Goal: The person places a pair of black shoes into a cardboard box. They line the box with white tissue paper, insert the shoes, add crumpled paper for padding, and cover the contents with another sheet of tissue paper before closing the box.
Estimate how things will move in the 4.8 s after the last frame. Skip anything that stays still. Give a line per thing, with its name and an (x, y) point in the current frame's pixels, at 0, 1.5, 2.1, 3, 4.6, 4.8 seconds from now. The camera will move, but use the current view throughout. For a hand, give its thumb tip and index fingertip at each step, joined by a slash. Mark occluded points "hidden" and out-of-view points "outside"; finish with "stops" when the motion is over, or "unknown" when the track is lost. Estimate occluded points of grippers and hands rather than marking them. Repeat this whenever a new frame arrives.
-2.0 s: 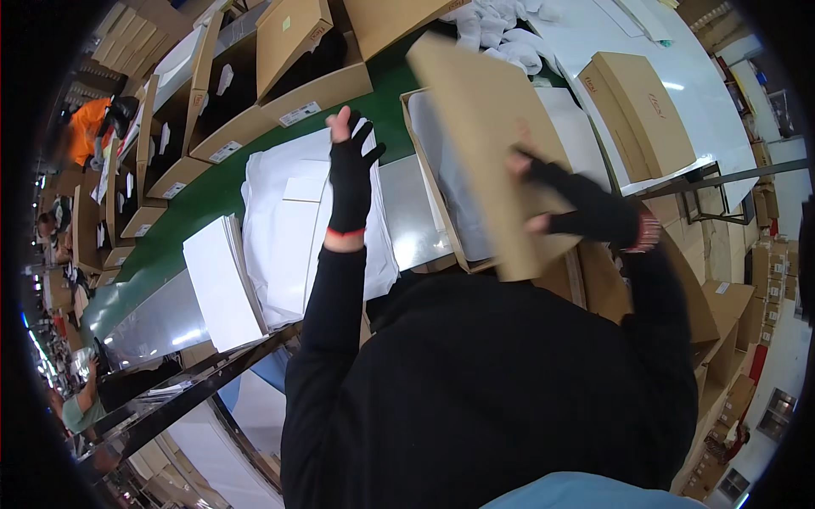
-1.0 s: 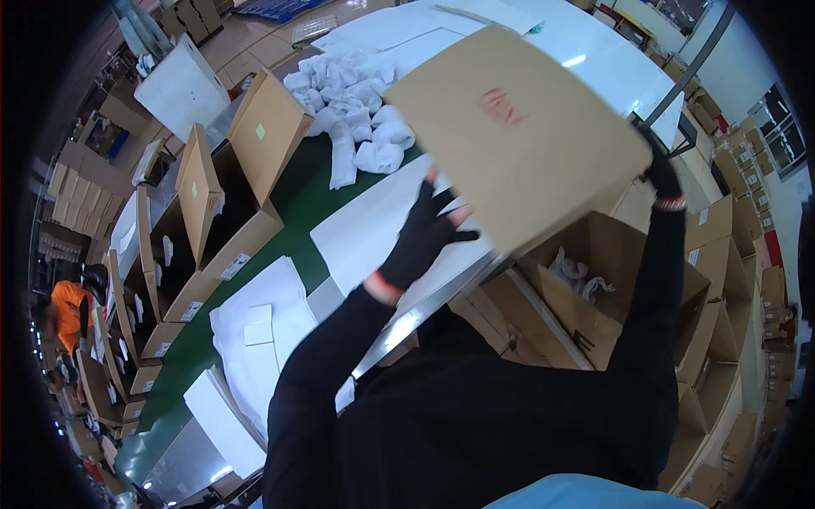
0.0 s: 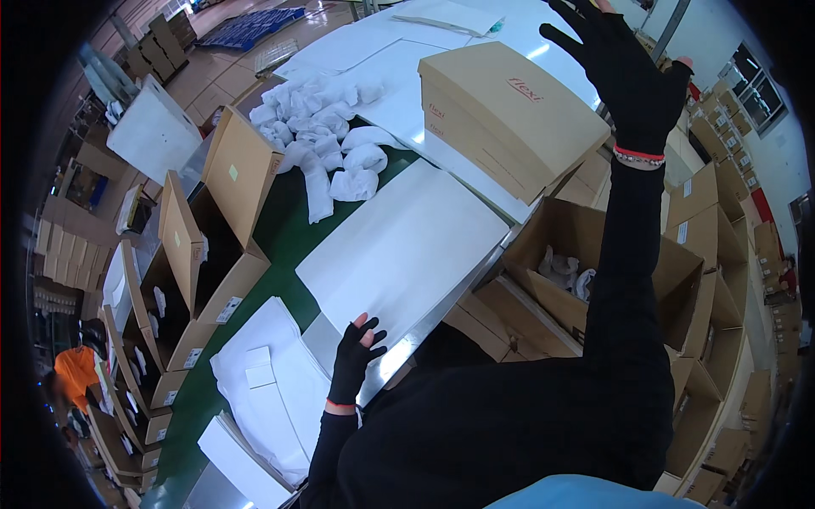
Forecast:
brown cardboard shoe box: (223, 248) (223, 248) (235, 253) (371, 283) (365, 282) (363, 291)
black leather ankle boot: hidden hidden (200, 262) (307, 294) (257, 419) (257, 419)
black leather ankle boot: hidden hidden (216, 231) (347, 280) (261, 408) (261, 408)
left hand: (369, 331)/(366, 315) (289, 395)/(261, 397) (289, 397)/(262, 398) (363, 310)/(324, 290) outside outside
right hand: (704, 62)/outside (278, 261)/(265, 251) (257, 238)/(239, 226) (392, 363)/(379, 352) (423, 342)/(400, 328) (420, 345)/(397, 337)

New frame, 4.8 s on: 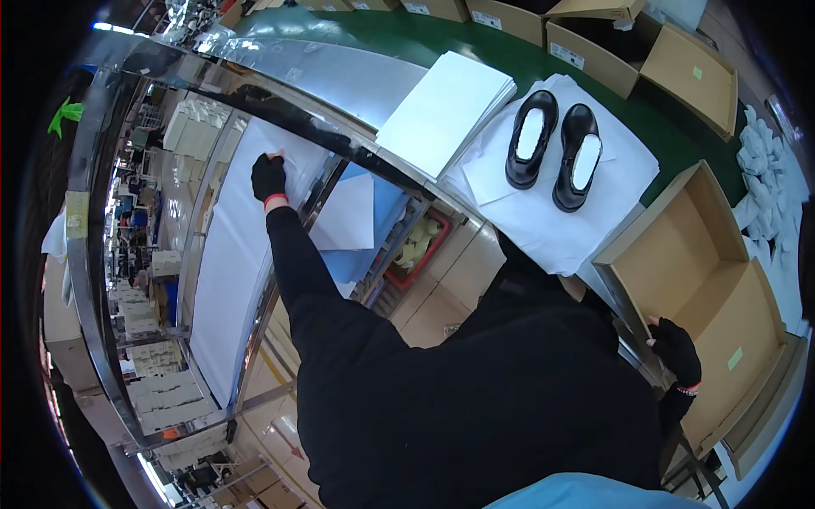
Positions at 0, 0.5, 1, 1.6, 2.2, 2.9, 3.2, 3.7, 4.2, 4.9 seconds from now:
brown cardboard shoe box: (694, 286) (701, 308) stops
black leather ankle boot: (531, 139) (531, 139) (531, 139) (531, 139) (531, 139) (531, 139) (531, 139) (531, 139) (535, 138) (629, 252)
large translucent tissue sheet: (236, 261) (233, 224) (566, 191) (664, 281) (686, 276) (697, 286) (703, 302) (699, 304) (687, 299) (727, 320)
left hand: (279, 149)/(273, 158) (296, 123)/(294, 107) (693, 285)/(703, 279) (627, 135)/(620, 109) (692, 162)/(684, 148) (650, 263)/(658, 211) (647, 269)/(658, 219) (633, 274)/(654, 237) (529, 175)/(513, 140) (633, 183)/(637, 189)
right hand: (651, 345)/(654, 319) (698, 302)/(669, 293) (749, 327)/(759, 336) (761, 420)/(769, 411) (723, 397)/(747, 384) (729, 338)/(752, 307) (675, 292)/(702, 243) (651, 313)/(675, 268) (639, 311)/(678, 259) (660, 279)/(650, 233)

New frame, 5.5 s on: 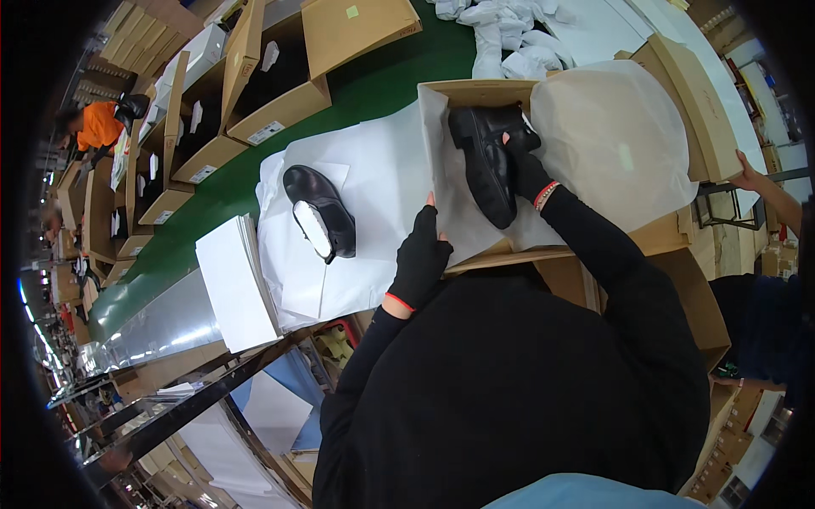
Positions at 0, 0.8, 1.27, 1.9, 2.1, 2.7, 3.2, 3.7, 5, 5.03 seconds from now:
black leather ankle boot: (488, 155) (470, 153) (470, 153) (470, 153) (470, 153) (470, 153) (454, 150) (455, 160) hidden hidden
large translucent tissue sheet: (560, 153) (560, 153) (560, 153) (560, 153) (560, 153) (560, 153) (560, 153) (544, 185) (548, 175) (544, 174)
crumpled white paper wad: (528, 64) (530, 66) (513, 71) (454, 264) (423, 261) (468, 243) (474, 243) (458, 243) stops
left hand: (445, 241)/(430, 195) (440, 253)/(428, 213) (444, 248)/(432, 209) (457, 289)/(428, 236) (428, 280)/(401, 248) (473, 274)/(471, 218) (465, 240)/(468, 231) (398, 228)/(404, 194) (451, 264)/(448, 238) (420, 256)/(417, 237)
right hand: (507, 131)/(488, 140) (513, 62)/(525, 61) (514, 54)/(514, 53) (471, 246)/(449, 225) (476, 277)/(458, 229) (512, 264)/(493, 236) (463, 178)/(432, 165) (479, 188)/(453, 151) (533, 195)/(512, 138) (534, 196)/(513, 139)

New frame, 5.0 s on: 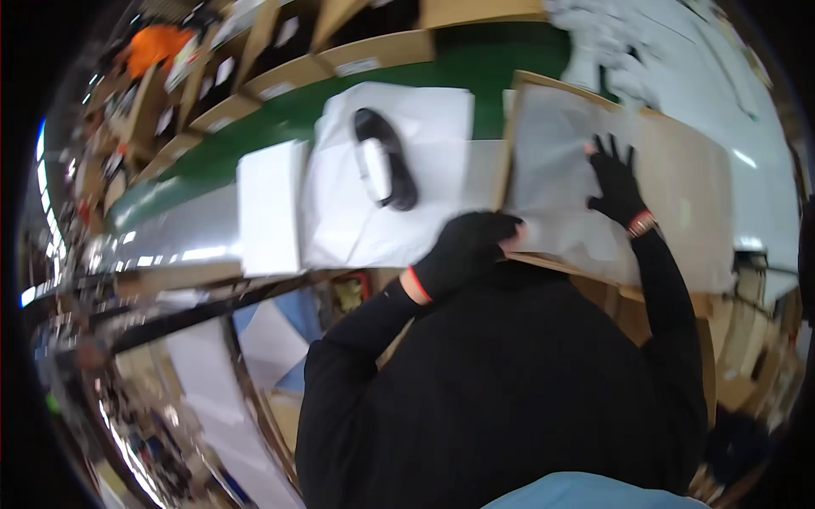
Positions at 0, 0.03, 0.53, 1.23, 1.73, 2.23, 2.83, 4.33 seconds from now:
black leather ankle boot: (385, 159) (385, 159) (385, 159) (385, 159) (385, 159) (388, 166) (591, 216) (578, 231)
large translucent tissue sheet: (611, 191) (608, 189) (607, 189) (655, 195) (651, 199) (644, 201) (651, 206) (653, 209)
white paper divider sheet: (270, 207) (270, 207) (272, 210) (570, 176) (591, 185) (582, 151) stops
left hand: (505, 243)/(509, 218) (479, 225)/(481, 206) (265, 229)/(241, 238) (535, 182)/(522, 131) (560, 190)/(545, 133) (374, 158)/(348, 129) (579, 208)/(574, 185) (509, 191)/(519, 169)
right hand: (592, 205)/(589, 145) (592, 207)/(589, 146) (579, 224)/(578, 171) (633, 212)/(653, 172) (647, 220)/(672, 189) (654, 232)/(681, 203) (650, 236)/(673, 206) (639, 78)/(656, 56)

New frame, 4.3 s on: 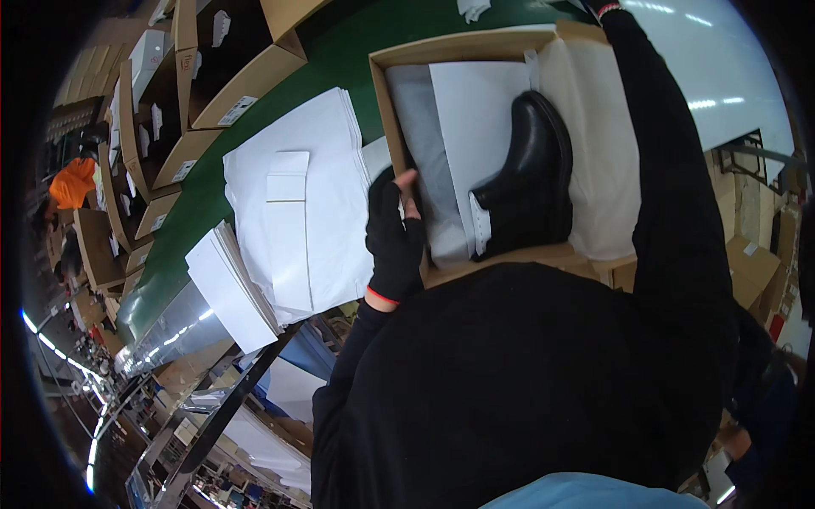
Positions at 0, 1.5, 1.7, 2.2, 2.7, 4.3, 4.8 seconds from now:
brown cardboard shoe box: (497, 153) (497, 153) (497, 153) (497, 153) (497, 153) (497, 153) (516, 139)
large translucent tissue sheet: (592, 146) (592, 146) (592, 146) (592, 146) (583, 146) (481, 156) (464, 166)
crumpled white paper wad: hidden (413, 150) (401, 127) (471, 91) (527, 68) hidden hidden
left hand: (409, 206)/(410, 177) (427, 176)/(400, 114) (409, 143)/(392, 95) (485, 122)/(459, 69) (519, 92)/(517, 59) (439, 286)/(426, 266) (401, 208)/(378, 173)
right hand: outside (494, 171)/(492, 145) (496, 204)/(498, 185) (570, 136)/(574, 112) (623, 157)/(635, 155) (395, 115)/(395, 68) (641, 143)/(642, 132)

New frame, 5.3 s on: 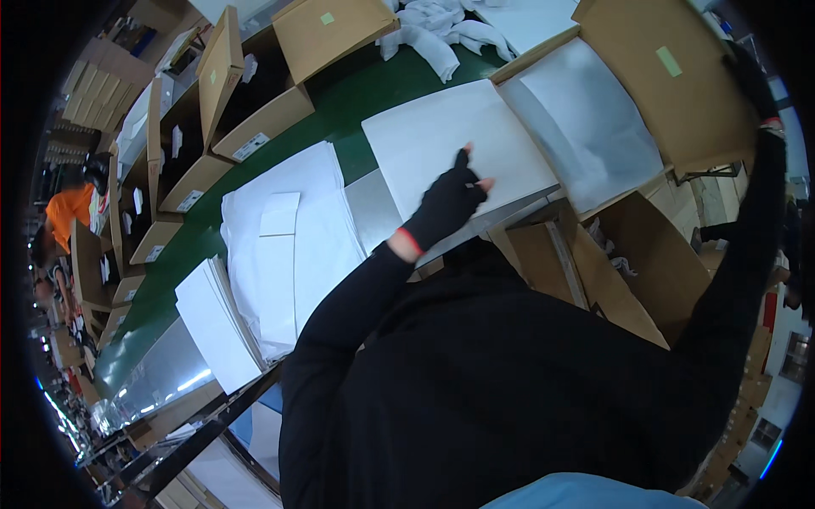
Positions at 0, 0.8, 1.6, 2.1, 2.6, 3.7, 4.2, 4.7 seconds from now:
brown cardboard shoe box: (624, 102) (588, 97) (612, 71) stops
brown cardboard shoe box: (257, 99) (257, 99) (251, 105) (295, 86) (424, 139) (444, 138) (448, 144) (440, 140)
pair of black ankle boots: (257, 87) (257, 87) (257, 87) (257, 87) (257, 87) (403, 137) (285, 160) (281, 243)
left hand: (489, 185)/(463, 148) (320, 260)/(296, 246) (326, 264)/(298, 250) (327, 262)/(300, 249) (324, 255)/(299, 245) (413, 152)/(378, 107) (215, 185)/(237, 190) (242, 298)/(237, 293)
right hand: (729, 68)/(730, 45) (583, 123)/(591, 86) (293, 108)/(274, 93) (326, 70)/(321, 54) (478, 197)/(468, 184) (458, 218)/(448, 210) (458, 217)/(453, 208) (468, 206)/(461, 191)

